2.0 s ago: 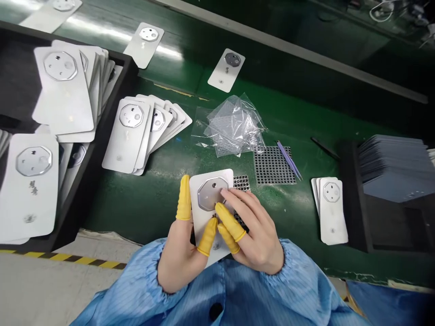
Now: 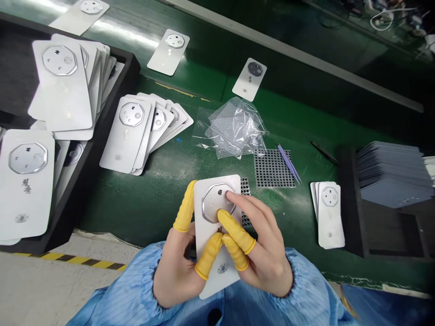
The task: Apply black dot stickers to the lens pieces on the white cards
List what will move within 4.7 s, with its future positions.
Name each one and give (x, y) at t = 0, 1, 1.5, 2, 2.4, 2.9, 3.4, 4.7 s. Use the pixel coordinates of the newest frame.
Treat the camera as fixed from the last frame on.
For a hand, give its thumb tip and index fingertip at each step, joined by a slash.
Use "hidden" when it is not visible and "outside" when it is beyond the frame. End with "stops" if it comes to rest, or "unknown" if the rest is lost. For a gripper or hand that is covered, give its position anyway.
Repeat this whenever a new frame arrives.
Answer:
white card with octagonal lens piece: (219, 234) (210, 226) (212, 227) (202, 220) (216, 225) (219, 226) (217, 225) (223, 232)
sheet of black dot stickers: (237, 202) (228, 209) (225, 207) (232, 201) stops
left hand: (225, 241)/(198, 185) (226, 219)/(225, 211) (223, 215)/(226, 210) (204, 226)/(178, 180) (217, 237)/(214, 200) (222, 238)/(221, 210) (219, 234)/(221, 205) (226, 218)/(228, 206)
right hand: (235, 238)/(219, 222) (232, 220)/(226, 211) (226, 213)/(221, 208) (226, 213)/(220, 205) (224, 239)/(215, 220) (226, 239)/(218, 221) (223, 235)/(216, 208) (237, 212)/(241, 194)

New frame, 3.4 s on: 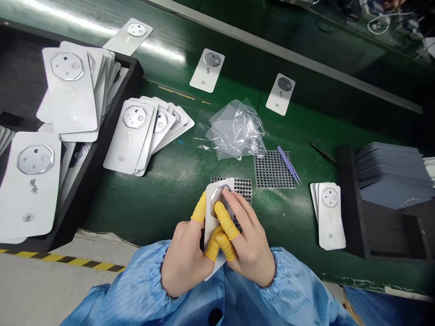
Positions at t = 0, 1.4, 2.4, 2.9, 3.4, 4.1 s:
white card with octagonal lens piece: (217, 225) (223, 231) (338, 221) stops
white card with octagonal lens piece: (281, 94) (281, 94) (281, 94) (191, 151) (149, 178) (209, 226)
left hand: (220, 234)/(222, 205) (226, 217)/(229, 206) (209, 194)/(207, 181) (206, 187)/(202, 176) (172, 182)/(149, 157) (220, 217)/(225, 210)
right hand: (223, 235)/(216, 208) (237, 212)/(241, 194) (310, 130)/(327, 118) unknown

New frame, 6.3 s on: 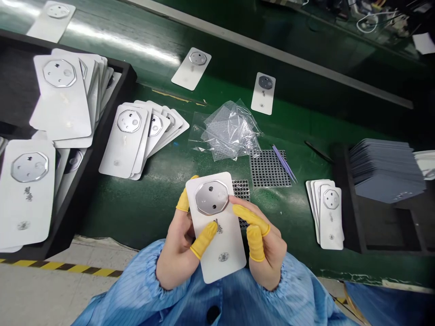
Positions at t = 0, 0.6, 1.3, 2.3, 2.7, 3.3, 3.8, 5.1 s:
white card with octagonal lens piece: (217, 226) (203, 225) (175, 215) (190, 217) (205, 226) (224, 234) (221, 234) (226, 230)
left hand: (216, 222)/(195, 179) (212, 205)/(204, 189) (178, 202)/(169, 179) (198, 207)/(199, 191) (212, 212)/(190, 170) (220, 230)/(230, 205) (222, 225)/(228, 206) (232, 219)/(225, 205)
right hand: (248, 228)/(236, 210) (224, 227)/(223, 214) (229, 218)/(225, 205) (231, 199)/(226, 197) (229, 219)/(221, 209) (228, 237)/(221, 221) (223, 236)/(213, 209) (234, 218)/(242, 183)

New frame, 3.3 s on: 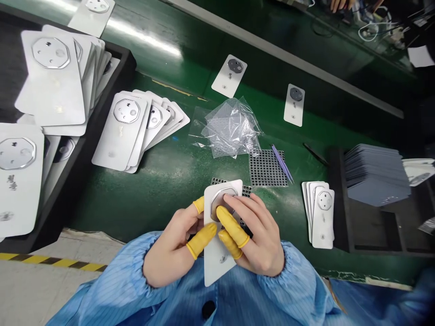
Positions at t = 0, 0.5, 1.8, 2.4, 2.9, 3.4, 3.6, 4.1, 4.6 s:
white card with octagonal lens piece: (222, 231) (219, 231) (222, 227) (326, 216) stops
white card with octagonal lens piece: (294, 105) (294, 105) (294, 105) (294, 105) (332, 103) (217, 180) (183, 202) (211, 212) (207, 204)
sheet of black dot stickers: (232, 204) (232, 204) (232, 204) (232, 204) (232, 204) (229, 201) (229, 201) (229, 214) (225, 209)
left hand: (219, 227)/(230, 202) (221, 221)/(227, 203) (230, 216)/(224, 202) (216, 195)/(217, 193) (201, 180)/(204, 173) unknown
right hand: (227, 234)/(220, 218) (220, 233)/(213, 206) (233, 215)/(242, 181) (316, 141)/(328, 130) (329, 106)/(321, 113) (220, 221)/(218, 210) (227, 222)/(224, 211) (229, 216)/(221, 207) (224, 206)/(221, 204)

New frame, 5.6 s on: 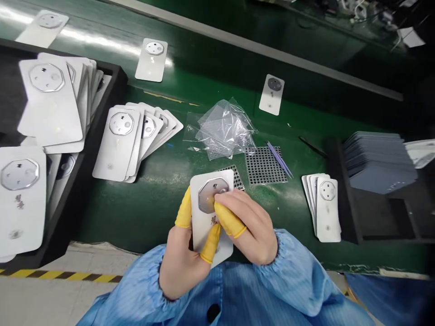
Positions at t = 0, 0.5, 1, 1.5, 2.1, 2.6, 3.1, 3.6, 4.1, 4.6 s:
white card with octagonal lens piece: (213, 218) (216, 214) (212, 208) (215, 222) (168, 215) (211, 222) (213, 219) (187, 206) (192, 218) (205, 212)
sheet of black dot stickers: (228, 188) (228, 188) (228, 188) (228, 188) (223, 193) (227, 199) (232, 200) (238, 184) (234, 179) (234, 179)
left hand: (220, 228)/(209, 191) (223, 229)/(202, 188) (222, 230)/(201, 191) (223, 215)/(213, 192) (178, 199)/(164, 186) (216, 212)/(218, 205) (212, 218)/(221, 212) (189, 199)/(180, 175) (200, 193)/(166, 163) (210, 200)/(191, 170)
right hand: (228, 222)/(212, 208) (224, 227)/(215, 208) (221, 229)/(216, 203) (235, 210)/(243, 186) (225, 216)/(227, 194) (231, 229)/(226, 216) (225, 217)/(214, 212) (229, 184)/(223, 181) (240, 186)/(234, 182) (231, 209)/(224, 205)

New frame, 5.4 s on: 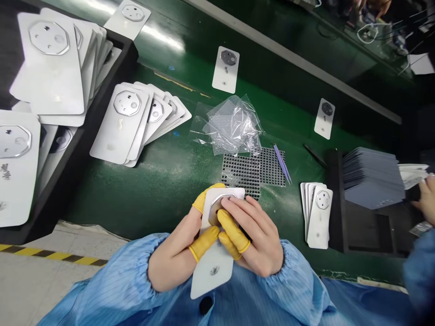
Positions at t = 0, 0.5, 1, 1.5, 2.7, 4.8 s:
white card with octagonal lens piece: (216, 241) (218, 232) (219, 243) (220, 240) (223, 232) (316, 218)
left hand: (220, 233)/(227, 196) (221, 233)/(226, 190) (218, 231)/(221, 187) (221, 225)/(224, 187) (222, 219)/(222, 183) (192, 158)/(208, 165)
right hand: (225, 239)/(218, 223) (225, 240)/(218, 219) (228, 238)/(217, 213) (244, 246)/(229, 214) (256, 233)/(242, 210) unknown

